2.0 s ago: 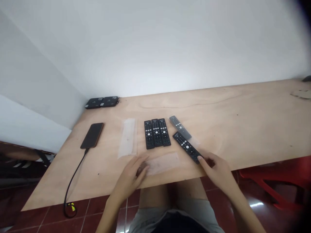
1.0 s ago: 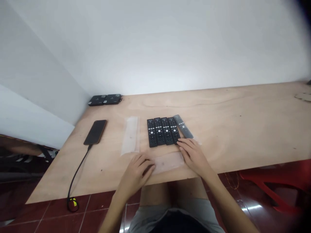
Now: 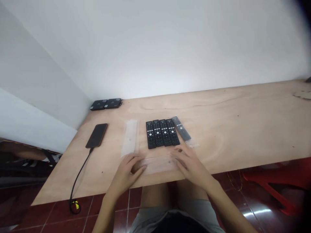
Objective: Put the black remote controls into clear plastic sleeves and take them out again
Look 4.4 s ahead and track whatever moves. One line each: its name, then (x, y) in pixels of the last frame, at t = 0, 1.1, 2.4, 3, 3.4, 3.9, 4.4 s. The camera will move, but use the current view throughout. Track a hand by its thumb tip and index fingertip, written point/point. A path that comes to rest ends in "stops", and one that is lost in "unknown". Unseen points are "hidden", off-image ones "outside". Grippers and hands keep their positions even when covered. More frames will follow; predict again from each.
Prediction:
black remote control: (181, 129) (181, 129) (181, 129) (181, 129) (180, 128) (181, 129) (198, 157)
clear plastic sleeve: (158, 164) (144, 147) (129, 139) stops
clear plastic sleeve: (184, 132) (184, 132) (184, 132) (182, 131) (181, 130) (182, 130) (199, 157)
left hand: (144, 166)/(145, 159) (139, 151)/(139, 149) (141, 134)/(136, 124) (156, 148)/(157, 136) (154, 146)/(159, 140) (156, 147)/(159, 141) (159, 153)/(162, 149)
right hand: (177, 160)/(169, 155) (166, 157)/(165, 154) (168, 160)/(164, 162) (184, 144)/(182, 135) (175, 149)/(173, 141) (184, 141)/(181, 138) (209, 164)/(208, 161)

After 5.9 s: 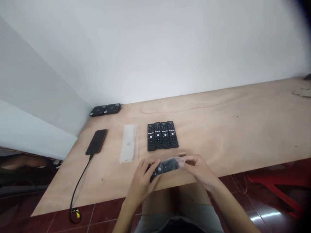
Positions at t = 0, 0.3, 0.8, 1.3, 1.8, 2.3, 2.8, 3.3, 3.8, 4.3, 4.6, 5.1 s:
black remote control: (163, 168) (162, 167) (170, 165) (214, 149) (189, 134) (180, 132) stops
clear plastic sleeve: (168, 166) (167, 166) (169, 165) (166, 164) (166, 163) (166, 165) (162, 167) (166, 166) (165, 168) (165, 178) (162, 164) (134, 148)
left hand: (157, 173)/(161, 160) (158, 173)/(161, 160) (159, 173)/(161, 160) (159, 174)/(160, 161) (154, 169)/(160, 161) (155, 170)/(160, 161) (149, 168)/(152, 161) (148, 166)/(150, 162) (149, 168)/(151, 170) (139, 167)/(139, 156) (155, 164)/(152, 156) (130, 144)/(129, 141)
right hand: (178, 162)/(176, 162) (177, 163)/(175, 164) (184, 159)/(184, 161) (229, 151)/(229, 147) (194, 142)/(193, 138) (185, 139)/(184, 138) (176, 161)/(170, 161) (186, 160)/(184, 156) (183, 168)/(177, 157) (175, 174)/(176, 179) (168, 163)/(170, 168) (169, 162)/(166, 161)

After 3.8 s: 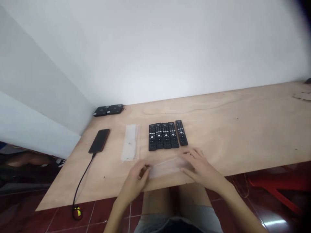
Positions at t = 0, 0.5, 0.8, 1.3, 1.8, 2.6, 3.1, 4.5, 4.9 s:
black remote control: (152, 137) (152, 137) (152, 137) (152, 137) (152, 137) (152, 137) (152, 137) (171, 168) (170, 164)
clear plastic sleeve: (166, 167) (166, 176) (163, 163) (136, 148) (131, 143) stops
left hand: (150, 167)/(152, 169) (140, 165)/(140, 155) (156, 163)/(154, 156) (132, 144)/(132, 141) (127, 140)/(127, 136) (141, 137)/(139, 128) (149, 162)/(152, 170) (162, 172)/(162, 162) (167, 166)/(166, 163)
right hand: (183, 168)/(178, 157) (176, 173)/(176, 178) (169, 162)/(170, 167) (170, 161)/(167, 161) (169, 163)/(167, 164) (169, 163)/(167, 165) (169, 162)/(166, 165) (184, 168)/(177, 164) (177, 171)/(172, 157)

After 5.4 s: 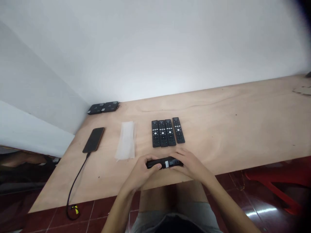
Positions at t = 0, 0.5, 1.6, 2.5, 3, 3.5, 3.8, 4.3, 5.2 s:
black remote control: (165, 163) (166, 163) (166, 164) (167, 164) (175, 160) (184, 157) (184, 156) (184, 167) (183, 165)
clear plastic sleeve: (126, 140) (126, 140) (126, 140) (126, 140) (127, 141) (139, 150) (146, 153) (148, 156) (149, 154)
left hand: (162, 164)/(161, 162) (158, 168)/(161, 157) (157, 171)/(160, 159) (162, 169)/(165, 158) (129, 161)/(133, 151) (149, 166)/(150, 167) (159, 167)/(162, 163) (164, 165)/(167, 165) (165, 167)/(168, 162)
right hand: (171, 168)/(167, 158) (172, 167)/(168, 156) (172, 169)/(168, 158) (171, 168)/(167, 157) (178, 160)/(173, 156) (187, 158)/(185, 148) (187, 161)/(183, 151) (188, 174)/(182, 161) (187, 170)/(181, 159)

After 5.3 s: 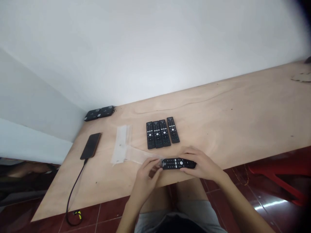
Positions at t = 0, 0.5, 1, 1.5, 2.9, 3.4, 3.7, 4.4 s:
black remote control: (179, 164) (173, 166) (165, 167) (162, 167) (156, 165) (146, 160) (138, 151) (140, 137)
clear plastic sleeve: (144, 157) (141, 159) (135, 170) (138, 174) (159, 165) (148, 164) (139, 154) (140, 139)
left hand: (159, 168)/(162, 161) (164, 171)/(167, 165) (159, 174)/(160, 159) (156, 177)/(156, 159) (159, 170)/(164, 164) (150, 160)/(151, 158) (140, 152)/(142, 145) (144, 142)/(146, 133)
right hand: (181, 170)/(176, 158) (176, 171)/(171, 161) (171, 173)/(164, 162) (179, 157)/(175, 152) (180, 164)/(177, 165) (161, 190)/(159, 189) (160, 186)/(160, 187) (164, 171)/(163, 175)

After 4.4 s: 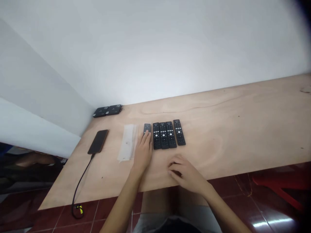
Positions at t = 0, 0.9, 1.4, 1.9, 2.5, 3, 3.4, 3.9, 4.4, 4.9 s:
black remote control: (156, 136) (171, 169) (166, 167) (166, 171) (167, 170) (166, 169) (167, 168) (167, 168) (166, 172) (170, 168)
left hand: (150, 142)/(152, 133) (163, 174)/(165, 164) (162, 166)/(162, 165) (164, 171)/(164, 168) (164, 171)/(165, 166) (159, 176)/(161, 164) (148, 177)/(148, 166) (148, 178)/(148, 167) (160, 179)/(163, 167) (148, 171)/(155, 161)
right hand: (170, 171)/(169, 176) (184, 176)/(172, 169) (174, 173)/(169, 159) (171, 177)/(168, 165) (173, 176)/(168, 164) (172, 175)/(168, 162) (173, 175)/(169, 162) (173, 175)/(169, 161) (171, 179)/(167, 165) (174, 169)/(171, 164)

